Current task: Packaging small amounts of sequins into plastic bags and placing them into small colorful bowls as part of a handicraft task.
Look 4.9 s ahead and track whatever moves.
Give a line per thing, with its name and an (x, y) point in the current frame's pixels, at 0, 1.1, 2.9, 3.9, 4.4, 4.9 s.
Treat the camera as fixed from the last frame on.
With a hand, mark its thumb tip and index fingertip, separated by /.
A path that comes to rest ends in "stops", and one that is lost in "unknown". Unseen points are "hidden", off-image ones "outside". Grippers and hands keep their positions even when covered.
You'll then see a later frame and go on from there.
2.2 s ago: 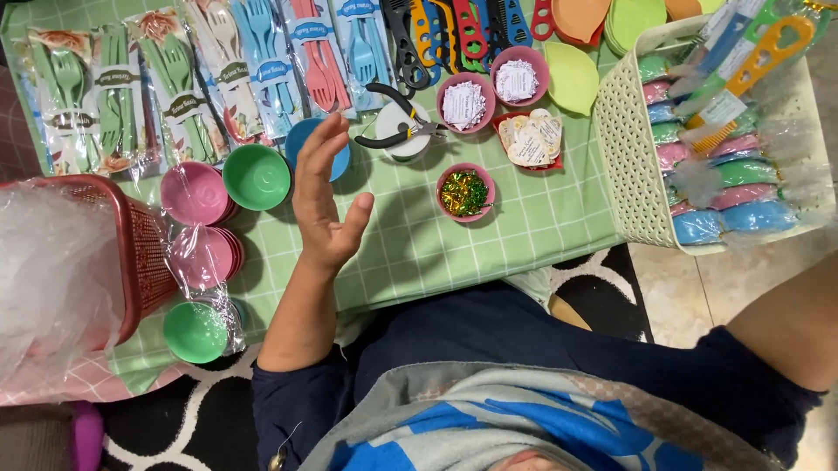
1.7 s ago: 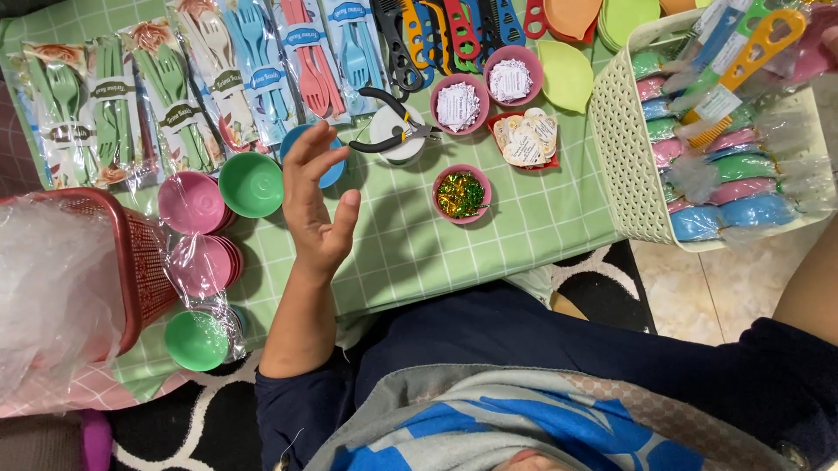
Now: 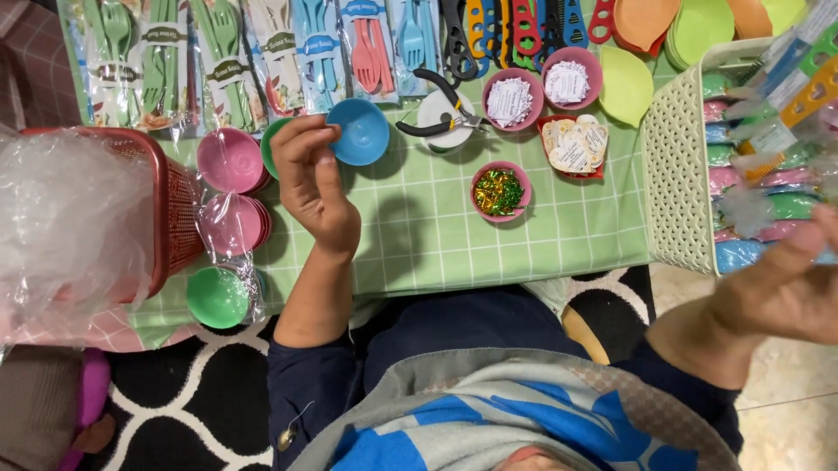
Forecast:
small blue bowl: (357, 132) (357, 132) (357, 132) (389, 125) (429, 135) (463, 180)
clear plastic bag: hidden hidden hidden (454, 266) (450, 230) (451, 261)
left hand: (321, 154)/(328, 132) (70, 112)/(71, 106) outside (429, 244)/(422, 216) (427, 202)/(439, 198) (446, 194)/(455, 190)

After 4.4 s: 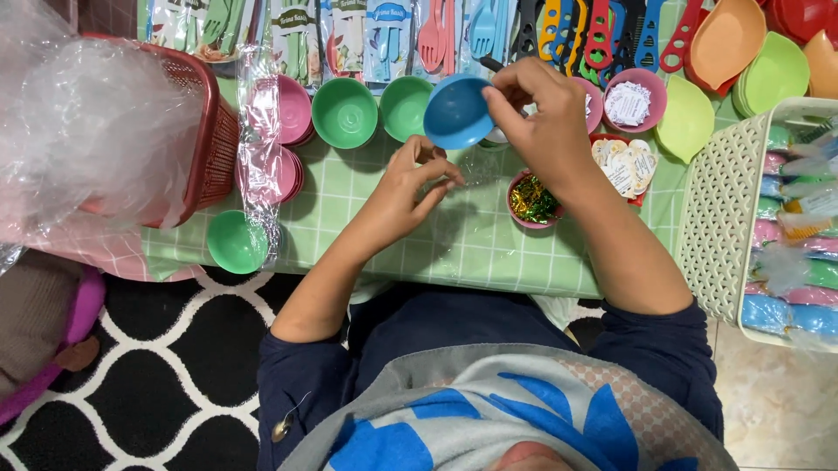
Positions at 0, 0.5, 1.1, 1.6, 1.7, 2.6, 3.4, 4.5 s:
small blue bowl: (460, 113) (490, 162) (484, 182) (493, 164) (491, 168) (494, 157) (481, 162) (476, 162)
clear plastic bag: (469, 216) (469, 247) (466, 227) (474, 201) (474, 202) (472, 191) (468, 191) (464, 194)
left hand: (448, 186)/(461, 182) (469, 178)/(478, 174) (470, 181)/(477, 157) (478, 183)/(496, 167) (485, 176)/(500, 164) (488, 163)/(497, 154) (473, 168)/(485, 155) (468, 167)/(480, 155)
right hand: (488, 89)/(492, 96) (507, 139)/(510, 138) (505, 156)/(514, 164) (511, 139)/(517, 145) (509, 143)/(510, 147) (554, 97)/(550, 106) (573, 118)/(583, 102) (590, 102)/(582, 91)

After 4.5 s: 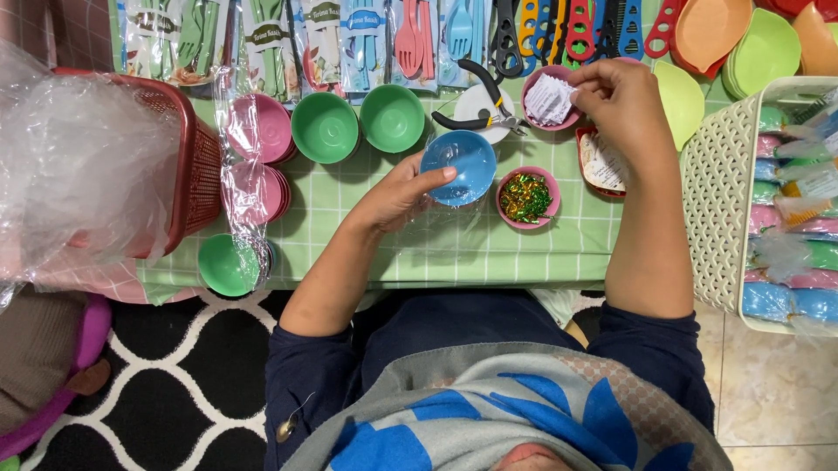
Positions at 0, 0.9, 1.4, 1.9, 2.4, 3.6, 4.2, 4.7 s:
small blue bowl: (458, 167) (466, 172) (463, 176) (454, 164) (467, 177) (470, 192) (469, 206) (486, 175)
clear plastic bag: (452, 199) (457, 201) (455, 205) (446, 203) (469, 211) (473, 186) (474, 196) (481, 184)
small white paper label: (566, 92) (481, 138) (464, 166) (460, 161) (468, 174) (468, 185) (469, 206) (479, 179)
left hand: (453, 172)/(465, 158) (468, 177)/(478, 159) (464, 179)/(476, 161) (442, 148)/(475, 160) (430, 151)/(436, 150) (462, 193)/(478, 152) (467, 198)/(484, 159) (453, 178)/(471, 149)
right hand: (573, 95)/(565, 84) (500, 134)/(493, 130) (476, 157)/(460, 161) (489, 155)/(489, 143) (501, 149)/(506, 144) (494, 173)/(495, 160) (485, 180)/(483, 176) (507, 155)/(510, 140)

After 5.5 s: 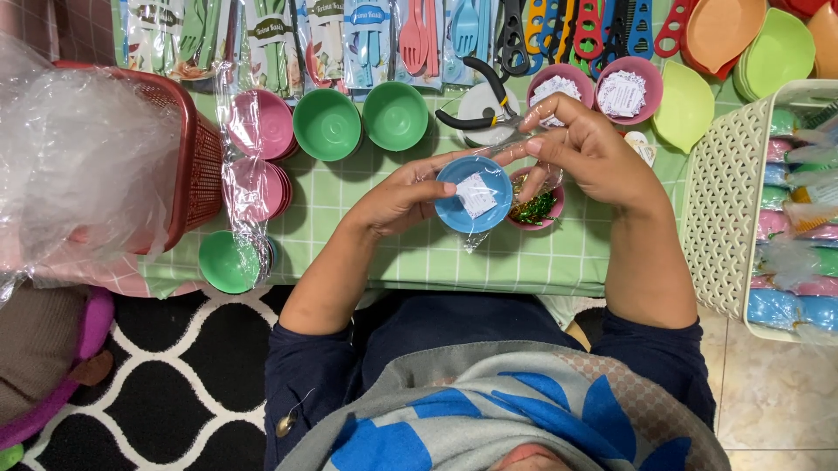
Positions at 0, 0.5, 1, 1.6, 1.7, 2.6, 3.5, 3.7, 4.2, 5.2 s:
small blue bowl: (474, 194) (464, 228) (464, 215) (462, 215) (463, 223) (456, 181) (450, 153) (445, 154) (451, 178) (465, 224)
clear plastic bag: (498, 183) (488, 200) (474, 188) (469, 195) (469, 200) (461, 149) (454, 128) (441, 120) (451, 150) (476, 195)
small white paper label: (475, 195) (467, 221) (465, 209) (462, 215) (462, 212) (457, 178) (451, 161) (446, 163) (457, 189) (459, 218)
left hand: (459, 189)/(484, 151) (446, 201)/(480, 171) (460, 169)/(481, 165) (460, 169)/(477, 170) (468, 176)/(484, 179) (422, 139)/(435, 140) (438, 152)/(443, 127) (432, 143)/(437, 110) (430, 134)/(455, 157) (476, 192)/(477, 195)
right hand: (523, 150)/(517, 130) (525, 171)/(504, 125) (505, 160)/(496, 122) (499, 160)/(499, 119) (491, 181)/(481, 136) (491, 190)/(500, 119) (480, 179)/(482, 158) (479, 179)/(482, 177) (488, 188)/(489, 170) (502, 150)/(509, 147)

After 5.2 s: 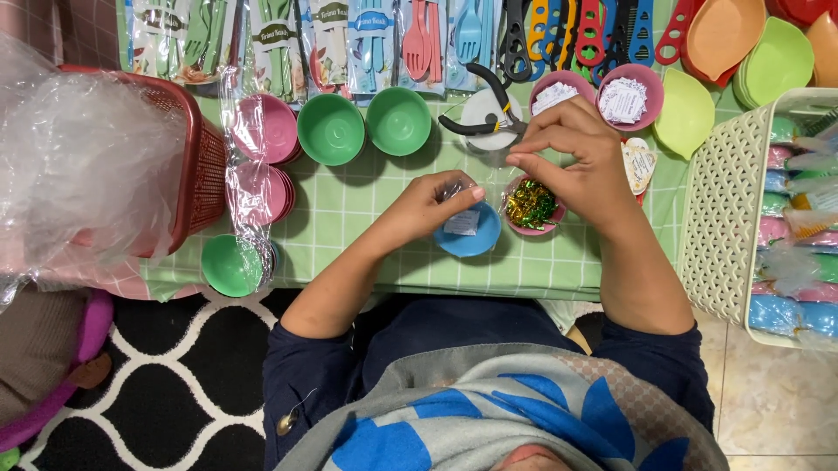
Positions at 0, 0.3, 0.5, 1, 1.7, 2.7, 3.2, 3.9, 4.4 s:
small blue bowl: (467, 228) (463, 233) (463, 236) (462, 227) (462, 238) (464, 182) (455, 178) (466, 167) (443, 170)
clear plastic bag: (479, 199) (488, 206) (491, 210) (483, 214) (486, 219) (497, 185) (491, 171) (494, 163) (485, 164)
small white paper label: (462, 222) (463, 226) (462, 231) (460, 224) (461, 234) (461, 174) (455, 172) (456, 162) (444, 167)
left hand: (480, 196)/(480, 199) (485, 205)/(483, 200) (488, 211)/(482, 206) (486, 199)/(480, 199) (483, 209)/(483, 198) (430, 148)/(454, 137) (461, 185)/(436, 113) (421, 138)/(454, 124) (443, 161)/(439, 118)
right hand: (506, 155)/(513, 152) (533, 155)/(512, 168) (511, 192)/(501, 191) (492, 205)/(480, 202) (485, 214)/(485, 207) (509, 156)/(511, 156) (500, 170)/(501, 161) (499, 165)/(501, 154) (530, 137)/(518, 136)

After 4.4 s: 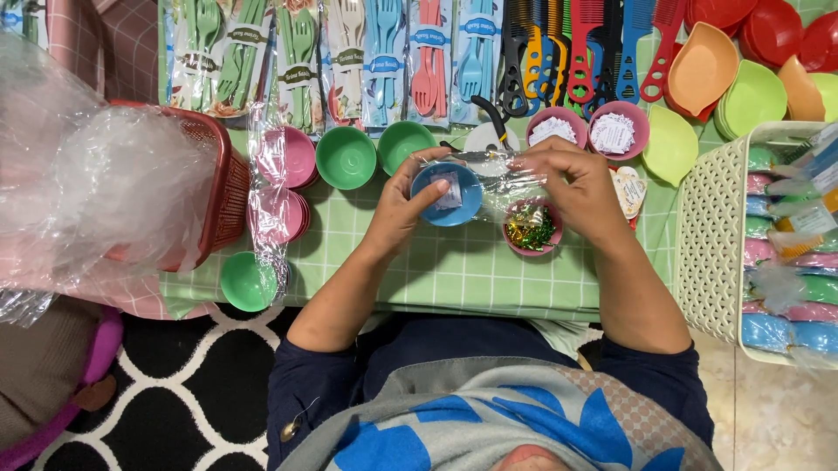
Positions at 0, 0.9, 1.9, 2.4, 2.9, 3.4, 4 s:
small blue bowl: (446, 194) (432, 188) (454, 223) (451, 244) (466, 238) (462, 250) (460, 245)
clear plastic bag: (484, 188) (471, 169) (475, 203) (474, 221) (480, 219) (469, 231) (466, 233)
small white paper label: (448, 191) (435, 184) hidden hidden (461, 237) (454, 249) (454, 248)
left hand: (446, 186)/(443, 148) (436, 181)/(427, 146) (454, 193)/(455, 195) (466, 210)/(466, 206) (462, 207)/(463, 203) (476, 209)/(480, 204) (474, 204)/(476, 214)
right hand: (525, 165)/(514, 163) (519, 183)/(536, 133) (524, 205)/(512, 178) (492, 205)/(482, 194) (511, 189)/(494, 191) (496, 196)/(482, 205) (484, 208)/(479, 201)

